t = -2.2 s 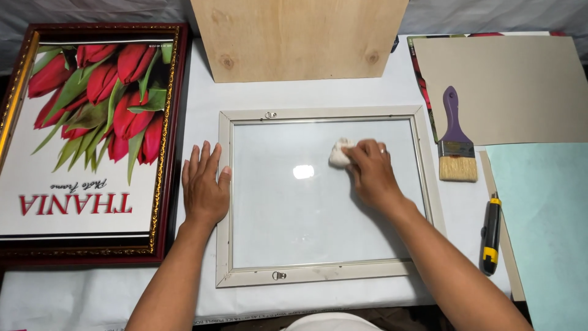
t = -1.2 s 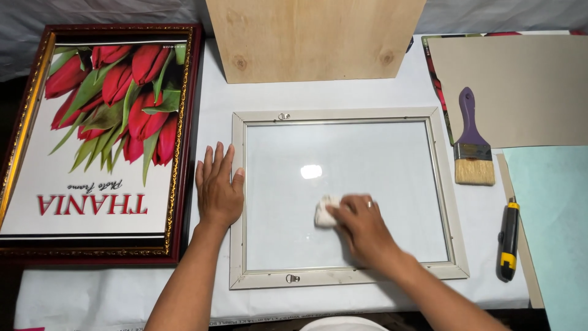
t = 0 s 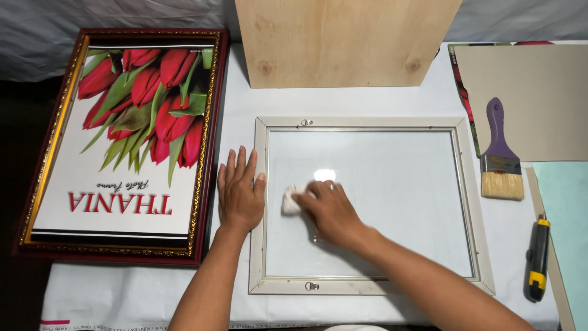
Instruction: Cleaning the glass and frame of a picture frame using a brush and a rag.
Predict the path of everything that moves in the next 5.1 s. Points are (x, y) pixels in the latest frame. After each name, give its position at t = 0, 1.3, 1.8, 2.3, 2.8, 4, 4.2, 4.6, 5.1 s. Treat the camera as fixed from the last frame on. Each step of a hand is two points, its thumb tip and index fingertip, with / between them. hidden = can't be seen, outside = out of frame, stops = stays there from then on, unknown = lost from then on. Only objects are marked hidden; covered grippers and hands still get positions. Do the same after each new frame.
white rag: (292, 200) (448, 173) (288, 145) (395, 150) (367, 158) (300, 222) (272, 232) (447, 257) (295, 221)
right hand: (304, 208)/(300, 207) (446, 183)/(459, 175) (289, 159)/(296, 150) (394, 163)/(404, 153) (364, 171)/(372, 162) (302, 241)/(306, 219) (293, 248)/(284, 238) (463, 276)/(454, 256) (301, 236)/(303, 227)

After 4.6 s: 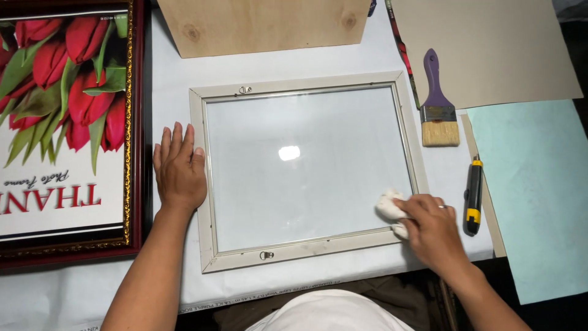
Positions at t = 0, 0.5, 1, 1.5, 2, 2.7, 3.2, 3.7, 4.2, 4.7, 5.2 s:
white rag: (390, 207) (241, 191) (364, 145) (264, 135) (337, 107) (207, 110) (221, 234) (281, 190) (213, 105) (255, 100) (331, 93)
left hand: (198, 149)/(191, 126) (195, 149)/(187, 125) (197, 149)/(190, 125) (197, 151)/(189, 127) (196, 150)/(187, 127) (194, 147)/(186, 125) (194, 148)/(185, 123) (271, 178)/(283, 163) (218, 115)/(205, 112) (259, 108)/(248, 108) (333, 101)/(323, 100)
right hand: (404, 222)/(396, 205) (250, 206)/(250, 196) (369, 158)/(373, 144) (267, 154)/(268, 138) (340, 122)/(346, 109) (219, 119)/(215, 111) (244, 237)/(222, 229) (280, 186)/(275, 186) (403, 120)/(409, 108) (403, 122)/(405, 105) (404, 127)/(404, 107)

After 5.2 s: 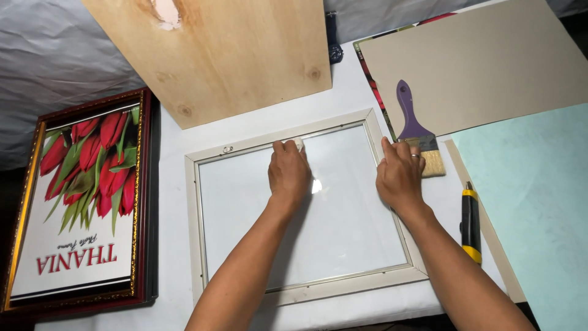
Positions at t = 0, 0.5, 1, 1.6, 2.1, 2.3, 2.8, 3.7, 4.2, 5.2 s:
white rag: (298, 144) (364, 133) (376, 157) (391, 210) (406, 232) (394, 254) (310, 284) (274, 256) (327, 172) (204, 254)
left hand: (300, 151)/(293, 151) (358, 140)/(355, 139) (367, 157)/(368, 157) (381, 218)/(387, 218) (394, 232)/(399, 232) (390, 239)/(393, 243) (318, 280)/(315, 279) (268, 261)/(267, 244) (194, 257)/(184, 237) (196, 259)/(180, 238)
right hand: (385, 163)/(384, 142) (388, 164)/(385, 141) (390, 164)/(386, 142) (388, 147)/(385, 138) (388, 151)/(390, 135) (387, 153)/(389, 136) (387, 159)/(388, 142) (286, 269)/(285, 227) (337, 184)/(337, 165) (221, 261)/(206, 247)

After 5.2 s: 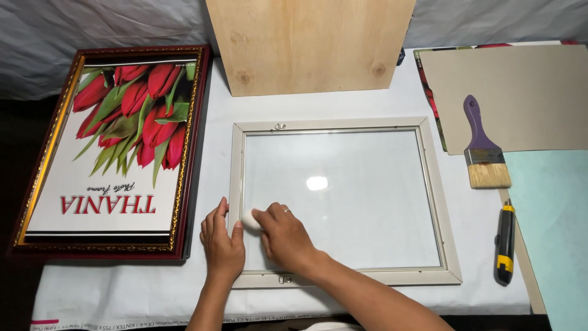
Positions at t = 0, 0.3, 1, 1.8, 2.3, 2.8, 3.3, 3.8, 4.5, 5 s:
white rag: (251, 220) (398, 136) (407, 143) (244, 167) (263, 259) (270, 155) (270, 136) (331, 136) (414, 132) (417, 211)
left hand: (238, 224)/(224, 200) (240, 225)/(226, 200) (238, 220)/(222, 199) (229, 221)/(223, 199) (233, 222)/(225, 201) (242, 219)/(233, 199) stops
right hand: (267, 230)/(255, 213) (403, 147)/(410, 126) (408, 154)/(423, 136) (261, 171)/(246, 161) (270, 260)/(253, 232) (283, 171)/(267, 154) (275, 146)/(271, 142) (334, 140)/(334, 136) (416, 134)/(421, 134) (422, 221)/(420, 204)

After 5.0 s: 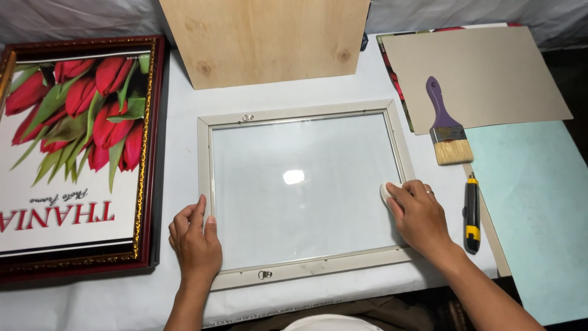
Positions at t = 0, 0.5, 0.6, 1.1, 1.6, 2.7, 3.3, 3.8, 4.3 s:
white rag: (386, 193) (382, 236) (363, 239) (231, 259) (225, 141) (333, 189) (232, 219) (272, 154) (380, 135)
left hand: (210, 221)/(203, 198) (208, 220)/(201, 199) (202, 221)/(197, 198) (188, 224)/(183, 200) (205, 223)/(195, 203) (210, 222)/(193, 203) (210, 225)/(197, 207) stops
right hand: (391, 202)/(389, 185) (389, 242)/(379, 244) (368, 246)/(360, 249) (234, 263)/(231, 266) (233, 146)/(224, 137) (330, 179)/(329, 163) (235, 225)/(227, 208) (279, 182)/(271, 154) (386, 124)/(395, 115)

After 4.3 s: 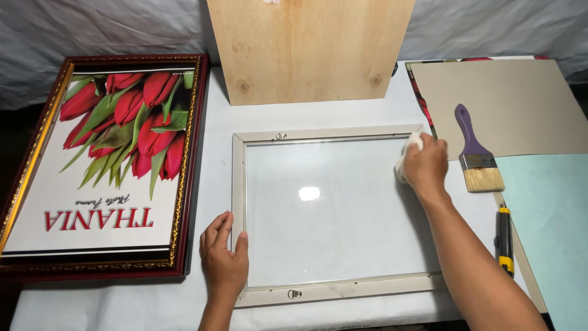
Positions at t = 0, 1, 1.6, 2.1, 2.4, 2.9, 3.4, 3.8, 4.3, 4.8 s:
white rag: (409, 154) (300, 243) (314, 252) (253, 145) (259, 143) (302, 142) (365, 139) (416, 138) (427, 182) (445, 241)
left hand: (242, 234)/(231, 215) (233, 235)/(222, 214) (296, 243)/(314, 222) (249, 152)/(242, 139) (258, 150)/(248, 142) (303, 148)/(295, 148) (365, 143)/(356, 145) (415, 142)/(407, 138) (425, 186)/(423, 179) (444, 245)/(441, 237)
right hand: (415, 143)/(424, 135) (301, 231)/(298, 211) (320, 242)/(329, 229) (420, 161)/(431, 151) (424, 154)/(429, 145) (427, 154)/(422, 145) (429, 158)/(423, 145) (430, 159)/(427, 144) stops

